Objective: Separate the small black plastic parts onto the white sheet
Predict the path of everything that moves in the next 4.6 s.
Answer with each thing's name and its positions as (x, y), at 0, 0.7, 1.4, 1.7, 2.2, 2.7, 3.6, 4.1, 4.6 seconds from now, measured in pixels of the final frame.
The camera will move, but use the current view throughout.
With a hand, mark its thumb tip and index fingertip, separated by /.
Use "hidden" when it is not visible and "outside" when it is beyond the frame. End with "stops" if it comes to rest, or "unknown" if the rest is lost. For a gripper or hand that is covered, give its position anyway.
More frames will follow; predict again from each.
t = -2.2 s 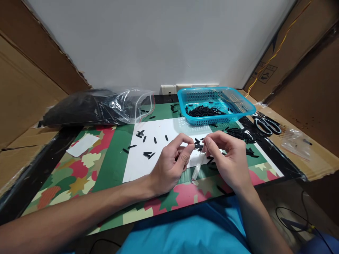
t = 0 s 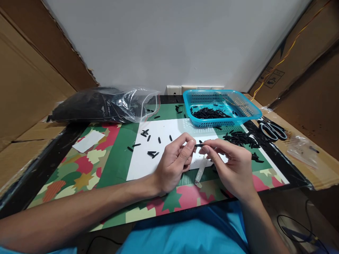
left hand: (196, 141)/(194, 153) (195, 142)/(194, 155) (195, 139)/(195, 155) (194, 137)/(194, 153) (183, 126)/(192, 141) (191, 134)/(192, 146) (202, 143)/(195, 153) (203, 145)/(195, 154) (201, 140)/(193, 150)
right hand: (204, 148)/(200, 150) (205, 149)/(202, 153) (220, 135)/(226, 148) (213, 124)/(215, 118) (180, 171)/(176, 170) (183, 163)/(180, 167) (201, 150)/(204, 147) (202, 152)/(203, 150) (201, 152)/(204, 150)

